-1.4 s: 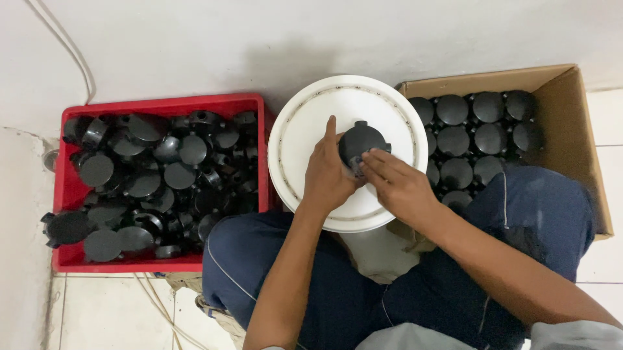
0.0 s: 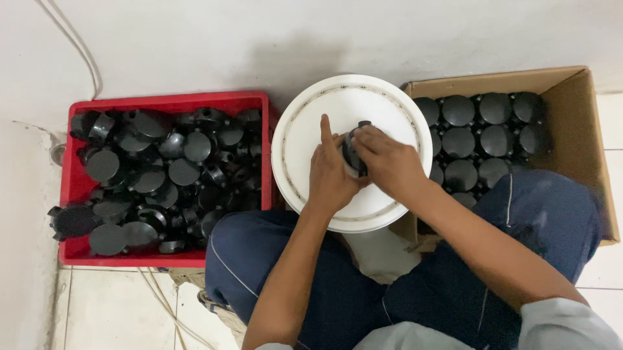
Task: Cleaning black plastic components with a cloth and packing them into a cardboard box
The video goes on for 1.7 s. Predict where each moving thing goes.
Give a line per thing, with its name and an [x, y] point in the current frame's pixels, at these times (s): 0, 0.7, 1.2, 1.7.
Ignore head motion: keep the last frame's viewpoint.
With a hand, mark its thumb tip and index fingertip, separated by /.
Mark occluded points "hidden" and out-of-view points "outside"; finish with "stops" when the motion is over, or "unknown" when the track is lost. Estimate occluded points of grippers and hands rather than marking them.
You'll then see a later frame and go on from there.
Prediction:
round black plastic junction box: [356, 151] [370, 147] [377, 153] [371, 152]
small grey cloth: hidden [433, 130] [404, 144] [390, 126]
left hand: [368, 180]/[322, 119] [373, 175]/[375, 135] [386, 169]/[375, 131] [374, 161]/[369, 132]
right hand: [369, 152]/[357, 145] [433, 136]/[432, 125] [403, 138]/[399, 147] [386, 126]/[402, 133]

